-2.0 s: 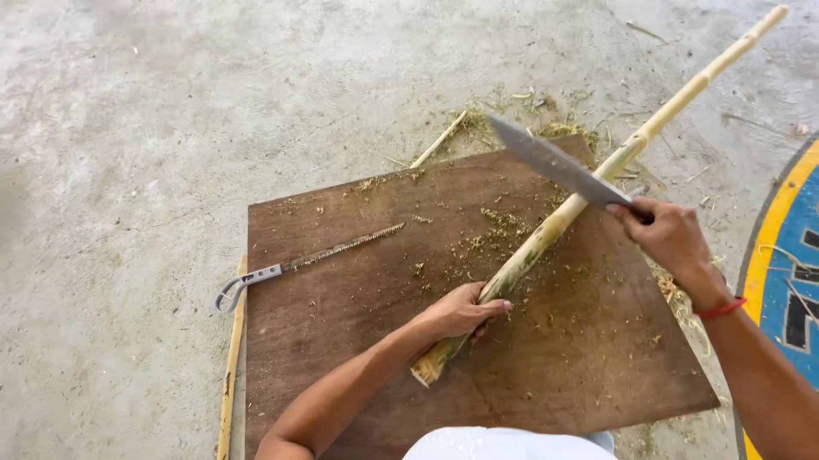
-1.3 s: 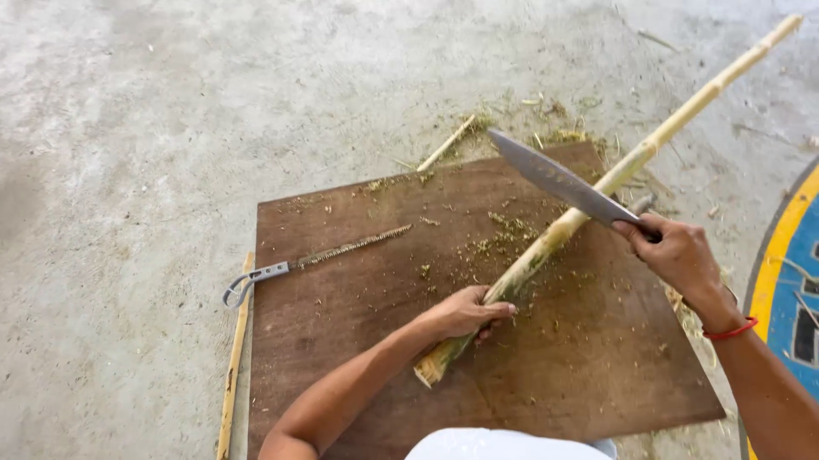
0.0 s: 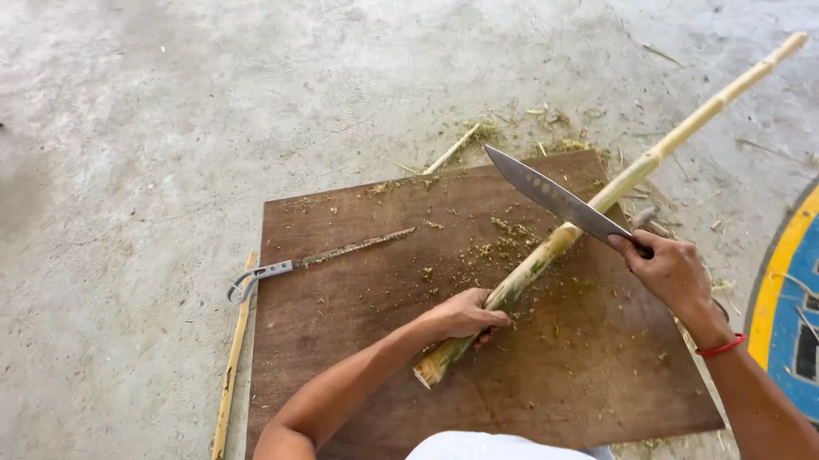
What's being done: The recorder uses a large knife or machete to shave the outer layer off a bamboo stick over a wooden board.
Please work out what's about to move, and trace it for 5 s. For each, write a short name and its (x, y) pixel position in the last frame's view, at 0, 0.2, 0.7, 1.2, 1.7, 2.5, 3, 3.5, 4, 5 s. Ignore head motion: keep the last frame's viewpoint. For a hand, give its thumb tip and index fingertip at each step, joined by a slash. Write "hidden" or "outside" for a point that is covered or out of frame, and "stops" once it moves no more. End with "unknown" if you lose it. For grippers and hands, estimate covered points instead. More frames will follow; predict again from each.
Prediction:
long bamboo stick: (604, 198) (595, 208) (584, 195) (595, 208) (604, 204) (612, 207) (604, 206) (593, 210) (594, 206) (607, 206)
machete with perforated blade: (569, 208) (597, 179) (554, 206) (603, 167) (663, 142) (637, 173) (633, 138) (586, 166) (584, 169) (652, 133)
right hand: (617, 240)/(627, 244) (635, 220)/(640, 220) (604, 243)/(612, 253) (648, 212)/(656, 230) (681, 186)/(684, 194) (672, 216)/(678, 228) (661, 181)/(664, 195) (627, 203)/(628, 211) (629, 209)/(628, 209) (671, 175)/(675, 191)

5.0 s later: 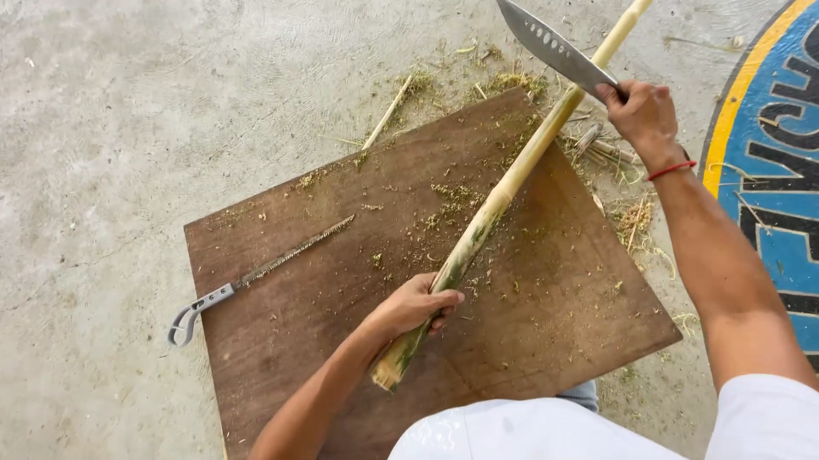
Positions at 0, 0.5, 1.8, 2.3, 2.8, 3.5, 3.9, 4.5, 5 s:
long bamboo stick: (531, 153) (520, 175) (537, 157) (538, 157) (530, 160) (536, 156) stops
machete with perforated blade: (568, 60) (494, 146) (495, 166) (550, 104) (534, 114) (564, 80) (523, 112) (549, 70) (561, 60)
left hand: (463, 297)/(450, 300) (463, 299)/(452, 302) (481, 264)/(469, 281) (480, 268)/(470, 280) (473, 267)/(462, 280) (477, 267)/(464, 278) stops
right hand: (594, 100)/(604, 114) (552, 170)/(558, 180) (549, 191)/(559, 189) (591, 133)/(599, 142) (582, 143)/(594, 150) (604, 118)/(611, 123) (572, 145)/(581, 154) (587, 105)/(594, 103) (595, 98)/(602, 104)

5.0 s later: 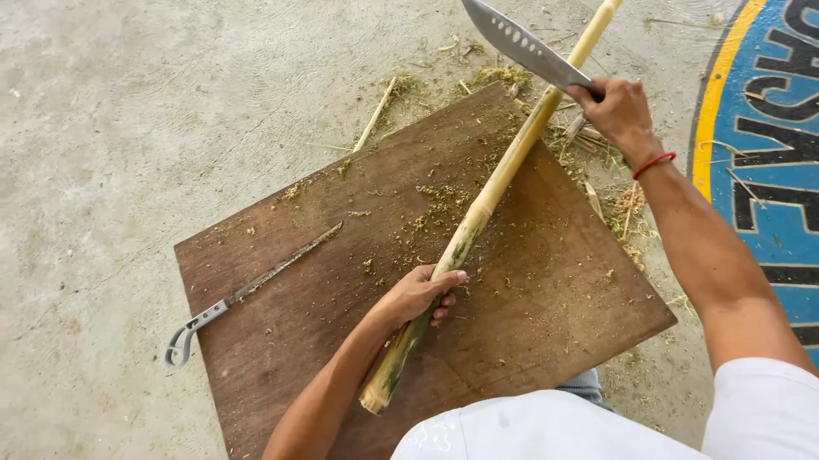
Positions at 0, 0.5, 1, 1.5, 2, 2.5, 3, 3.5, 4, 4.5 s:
long bamboo stick: (514, 156) (509, 158) (509, 159) (511, 160) (510, 160) (508, 160) (509, 156) (505, 154) (507, 155) (494, 165)
machete with perforated blade: (535, 56) (521, 67) (542, 59) (523, 85) (528, 80) (512, 106) (505, 101) (498, 113) (499, 103) (473, 140)
left hand: (463, 275)/(453, 287) (460, 273)/(447, 289) (453, 268)/(448, 290) (454, 272)/(447, 295) (449, 270)/(444, 293) (441, 262)/(441, 296) (440, 259)/(441, 295) (428, 256)/(446, 285) (432, 259)/(447, 288) (421, 252)/(439, 289)
right hand: (572, 92)/(579, 98) (559, 103)/(569, 107) (577, 98)/(586, 110) (568, 114)/(575, 120) (576, 113)/(578, 113) (561, 138)/(568, 142) (554, 136)/(563, 142) (550, 143)/(554, 146) (547, 136)/(554, 138) (535, 161)/(540, 161)

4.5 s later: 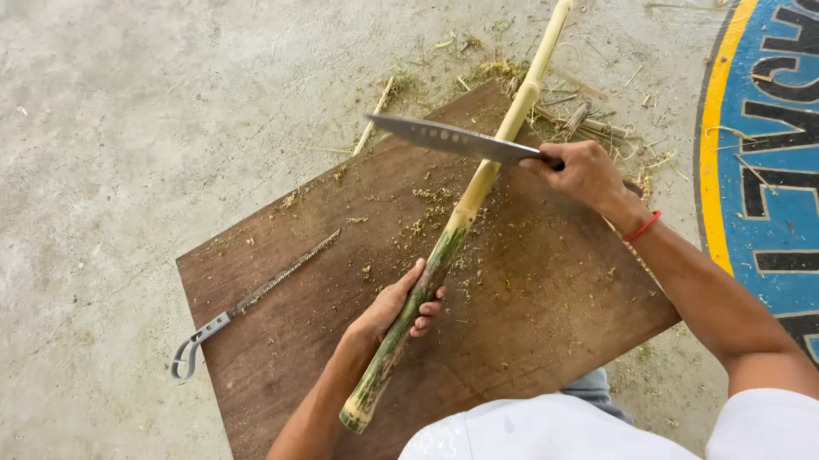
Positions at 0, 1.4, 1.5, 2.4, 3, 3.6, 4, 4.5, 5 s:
long bamboo stick: (488, 170) (493, 159) (494, 158) (506, 162) (503, 167) (512, 156) (508, 164) stops
machete with perforated blade: (468, 144) (517, 64) (526, 58) (454, 190) (457, 184) (471, 157) (521, 90) (514, 120) (519, 113)
left hand: (418, 259)/(437, 296) (418, 255)/(437, 291) (418, 256)/(438, 291) (450, 292)/(432, 279) (452, 291)/(431, 284) (454, 288)/(435, 274) (461, 284)/(442, 280) (465, 282)/(448, 285) (464, 279)/(456, 289)
right hand: (530, 164)/(536, 163) (561, 102)/(565, 106) (569, 98)/(578, 103) (518, 205)/(532, 201) (521, 199)/(540, 200) (532, 179)/(548, 183) (564, 125)/(576, 132) (563, 148)/(580, 158) (567, 141)/(582, 150)

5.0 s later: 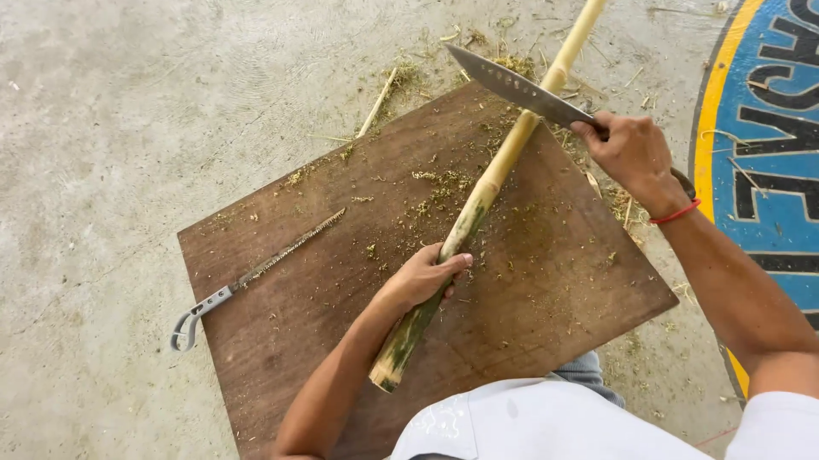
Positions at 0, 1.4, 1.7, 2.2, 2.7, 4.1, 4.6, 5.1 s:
long bamboo stick: (514, 142) (496, 143) (496, 144) (513, 142) (519, 140) (521, 143) (515, 148) (518, 156)
machete with perforated blade: (529, 96) (517, 108) (523, 107) (466, 146) (467, 147) (522, 72) (458, 158) (512, 73)
left hand: (469, 257)/(461, 268) (430, 221)/(437, 247) (431, 222)/(435, 249) (464, 255)/(449, 269) (459, 264)/(444, 265) (463, 270)/(442, 268) (453, 270)/(443, 252) (468, 269)/(450, 258)
right hand: (574, 125)/(588, 135) (571, 141)/(582, 147) (577, 142)/(581, 145) (523, 173)/(533, 174) (525, 173)/(535, 178) (567, 102)/(575, 107) (524, 179)/(527, 183) (555, 114)/(559, 116)

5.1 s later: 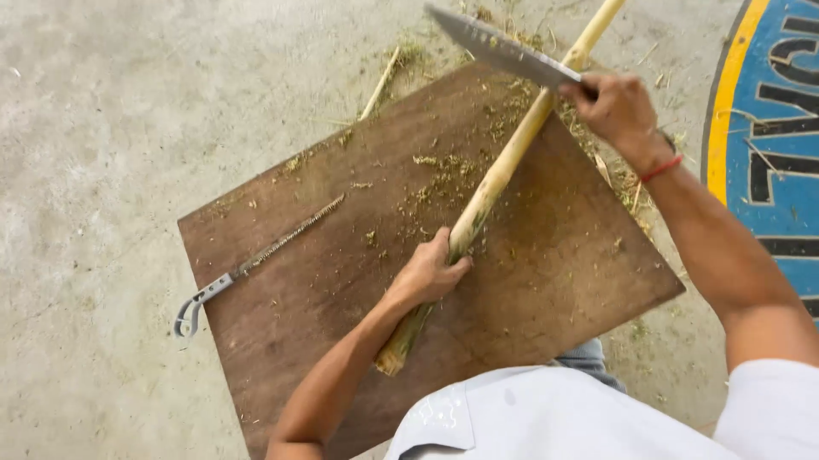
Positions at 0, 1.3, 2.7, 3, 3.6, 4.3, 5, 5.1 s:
long bamboo stick: (520, 143) (524, 117) (529, 104) (518, 116) (522, 118) (527, 113) (523, 125) (532, 110)
machete with perforated blade: (514, 57) (505, 76) (543, 13) (471, 134) (484, 133) (538, 47) (508, 91) (550, 29)
left hand: (469, 259)/(451, 248) (482, 226)/(463, 219) (475, 242)/(463, 238) stops
right hand: (559, 100)/(563, 102) (560, 103)/(569, 116) (583, 52)/(595, 64) (539, 146)/(546, 149) (547, 157)/(562, 164) (585, 82)/(590, 87) (563, 120)/(566, 120) (592, 64)/(598, 76)

